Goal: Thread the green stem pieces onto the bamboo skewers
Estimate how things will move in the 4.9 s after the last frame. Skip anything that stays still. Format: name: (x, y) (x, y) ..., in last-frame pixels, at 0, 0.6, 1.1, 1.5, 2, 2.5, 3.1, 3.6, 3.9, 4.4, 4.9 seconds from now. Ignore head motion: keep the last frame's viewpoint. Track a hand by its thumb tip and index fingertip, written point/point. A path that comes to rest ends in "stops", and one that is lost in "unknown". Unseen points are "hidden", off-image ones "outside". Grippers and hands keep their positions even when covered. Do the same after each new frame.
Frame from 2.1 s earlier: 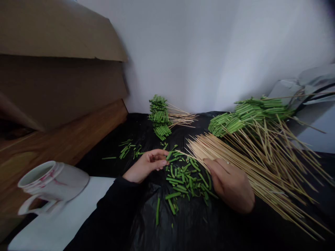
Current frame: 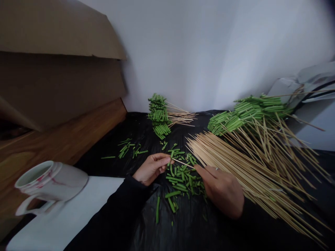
green stem piece: (171, 157) (172, 158) (173, 159) (173, 160) (184, 167) (185, 168) (196, 165) (196, 166) (195, 167) stops
green stem piece: (173, 194) (173, 194) (173, 194) (173, 194) (173, 194) (173, 194) (174, 193) (168, 153) (167, 153) (169, 155) (171, 156)
left hand: (172, 159)/(172, 159) (174, 160)/(173, 160) (175, 160)/(174, 162) (176, 160)/(175, 161) (184, 168)/(184, 168) (187, 171)/(186, 173) (176, 203)/(171, 194) (168, 156)/(169, 153) (168, 155)/(171, 152) (170, 157)/(173, 155) (172, 158)/(172, 156)
right hand: (205, 175)/(194, 167) (204, 176)/(194, 170) (203, 176)/(193, 173) (201, 176)/(195, 178) (199, 176)/(191, 177) (195, 176)/(191, 182) (203, 170)/(197, 170) (205, 173)/(197, 171) (203, 174)/(195, 170) stops

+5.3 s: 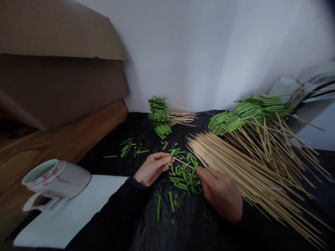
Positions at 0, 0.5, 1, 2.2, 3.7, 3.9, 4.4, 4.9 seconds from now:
bamboo skewer: (185, 164) (185, 164) (184, 165) (188, 158) (185, 161) (184, 161) stops
green stem piece: (172, 156) (174, 157) (180, 161) (193, 162) (192, 165) (191, 166) stops
green stem piece: (172, 202) (172, 202) (172, 202) (172, 202) (170, 153) (171, 153) (173, 154) (172, 156)
left hand: (173, 158)/(173, 158) (175, 160)/(175, 160) (181, 165)/(180, 165) (174, 205)/(177, 200) (170, 155)/(173, 153) (171, 156)/(173, 154) (173, 157)/(173, 156) (173, 159)/(173, 158)
right hand: (202, 175)/(195, 170) (202, 175)/(195, 177) (198, 175)/(192, 178) (202, 168)/(196, 168) (202, 172)/(194, 171) (202, 173)/(194, 172) (202, 174)/(194, 172) (200, 176)/(193, 175)

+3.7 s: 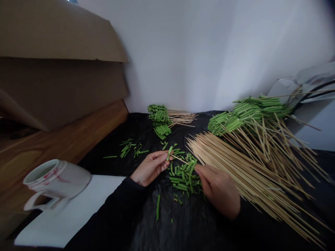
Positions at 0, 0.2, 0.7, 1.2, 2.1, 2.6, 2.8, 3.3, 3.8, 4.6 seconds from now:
bamboo skewer: (184, 161) (183, 161) (183, 162) (183, 164) (179, 166) (187, 159) (187, 159) (187, 158) (184, 161) (184, 163)
green stem piece: (193, 167) (192, 168) (192, 168) (191, 169) (187, 173) (195, 164) (195, 165) (195, 164) (194, 167) (193, 169)
green stem piece: (191, 165) (190, 166) (190, 167) (189, 168) (185, 171) (193, 162) (193, 163) (193, 162) (191, 165) (190, 167)
green stem piece: (170, 153) (170, 153) (172, 154) (172, 156) (182, 168) (190, 161) (190, 161) (191, 160) (189, 164) (188, 165)
left hand: (169, 156)/(173, 153) (170, 156)/(172, 154) (172, 157)/(172, 157) (172, 160)/(172, 159) (184, 171)/(182, 171) (183, 186)/(180, 185) (184, 192)/(182, 188) (180, 177)/(182, 178) (170, 157)/(172, 153) (170, 157)/(172, 154)
right hand: (201, 173)/(193, 171) (201, 173)/(193, 172) (200, 174)/(193, 172) (198, 176)/(192, 175) (194, 177)/(188, 181) (201, 169)/(196, 169) (201, 169)/(195, 170) (201, 169)/(196, 169) (200, 172)/(194, 173) (198, 173)/(194, 176)

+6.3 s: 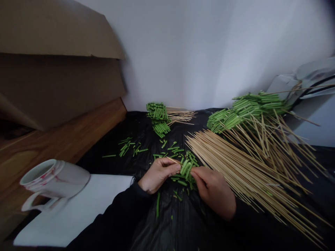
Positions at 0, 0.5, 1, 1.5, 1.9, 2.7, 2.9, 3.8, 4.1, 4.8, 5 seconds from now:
bamboo skewer: (181, 165) (185, 158) (185, 158) (187, 154) (185, 160) (182, 161) (182, 161) (183, 162) (183, 163) (194, 150) (194, 150)
green stem piece: (189, 170) (193, 164) (194, 164) (196, 161) (193, 165) (192, 166) (192, 167) (191, 167) (192, 168) (202, 155) (202, 155)
green stem piece: (186, 168) (191, 162) (191, 162) (193, 159) (191, 164) (190, 165) (189, 166) (189, 167) (189, 167) (199, 153) (200, 153)
green stem piece: (184, 167) (188, 161) (189, 161) (191, 157) (188, 162) (187, 164) (187, 164) (187, 165) (187, 165) (197, 152) (197, 152)
green stem piece: (182, 165) (186, 159) (186, 159) (188, 156) (186, 160) (185, 162) (184, 162) (185, 163) (184, 164) (194, 150) (195, 150)
long green stem piece: (158, 205) (158, 205) (160, 207) (176, 159) (173, 158) (168, 153) (168, 154) (171, 154) (171, 155) (192, 149) (192, 148)
left hand: (183, 167)/(182, 167) (165, 207)/(169, 206) (160, 204)/(164, 202) (173, 163)/(176, 159) (172, 159)/(175, 157) (168, 155)/(171, 153) (169, 156)/(171, 155) (171, 156)/(171, 156) (173, 158)/(173, 160) (182, 169)/(183, 166) (182, 173)/(182, 175)
right hand: (194, 174)/(189, 178) (200, 168)/(195, 170) (199, 168)/(195, 171) (202, 166)/(196, 167) (198, 169)/(194, 173) (198, 170)/(193, 175) (197, 171)/(193, 176) (197, 171)/(192, 176) (197, 171)/(193, 177) (207, 159)/(202, 162) (207, 159)/(201, 160)

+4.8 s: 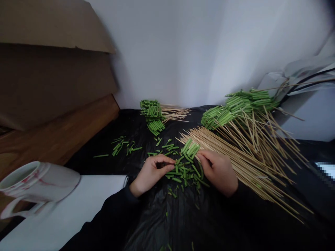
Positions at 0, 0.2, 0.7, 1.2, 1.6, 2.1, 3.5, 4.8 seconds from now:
bamboo skewer: (188, 147) (188, 147) (190, 145) (196, 142) (196, 142) (183, 155) stops
green stem piece: (195, 152) (195, 152) (197, 149) (202, 146) (202, 146) (191, 159) stops
green stem piece: (193, 150) (193, 150) (194, 148) (200, 144) (200, 144) (188, 157) stops
green stem piece: (191, 149) (191, 149) (192, 146) (198, 142) (198, 142) (186, 156) stops
green stem piece: (188, 147) (189, 147) (190, 145) (196, 141) (196, 141) (184, 154) stops
long green stem piece: (186, 146) (186, 145) (187, 144) (194, 139) (194, 139) (181, 153) stops
left hand: (176, 167)/(177, 164) (176, 170)/(176, 172) (186, 190)/(194, 178) (199, 179)/(201, 182) (206, 179)/(206, 181) (169, 148)/(169, 143) (170, 149)/(170, 145) (172, 150)/(172, 150)
right hand: (200, 155)/(196, 159) (200, 155)/(195, 157) (202, 153)/(198, 157) (207, 149)/(203, 152) (208, 148)/(203, 152) (196, 162)/(192, 166) (196, 164)/(192, 168) (196, 164)/(192, 170)

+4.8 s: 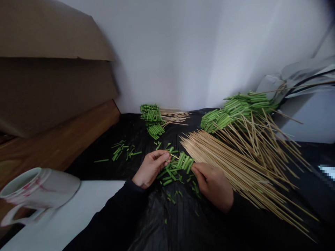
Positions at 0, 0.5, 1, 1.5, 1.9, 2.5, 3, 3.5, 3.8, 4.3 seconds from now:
bamboo skewer: (182, 161) (181, 163) (194, 146) (192, 147) (192, 148) (189, 152) (183, 157) (183, 158) stops
green stem piece: (190, 166) (189, 167) (200, 151) (199, 152) (199, 151) (196, 156) (192, 162) (191, 163) stops
green stem piece: (187, 164) (186, 165) (198, 149) (197, 151) (197, 150) (194, 154) (190, 161) (189, 162) stops
green stem piece: (185, 162) (184, 164) (196, 148) (195, 149) (195, 148) (191, 152) (187, 159) (186, 160) stops
green stem piece: (182, 161) (181, 163) (194, 145) (192, 147) (193, 147) (189, 150) (184, 157) (184, 159) stops
long green stem piece: (180, 160) (179, 161) (191, 144) (190, 146) (191, 145) (186, 149) (182, 156) (181, 157) stops
green stem piece: (170, 153) (177, 158) (189, 142) (188, 144) (188, 144) (183, 147) (180, 154) (178, 156) stops
green stem piece: hidden hidden hidden hidden hidden (175, 160) (169, 150) stops
left hand: (171, 155)/(171, 155) (177, 160)/(176, 162) (185, 172)/(196, 167) (197, 187)/(196, 178) (200, 189)/(203, 179) (178, 163)/(178, 157) (169, 155)/(170, 149) stops
right hand: (195, 169)/(192, 175) (194, 170)/(192, 178) (206, 155)/(202, 158) (204, 157)/(200, 160) (204, 156)/(201, 160) (202, 159)/(197, 161) (196, 165)/(193, 169) (196, 166)/(193, 171) stops

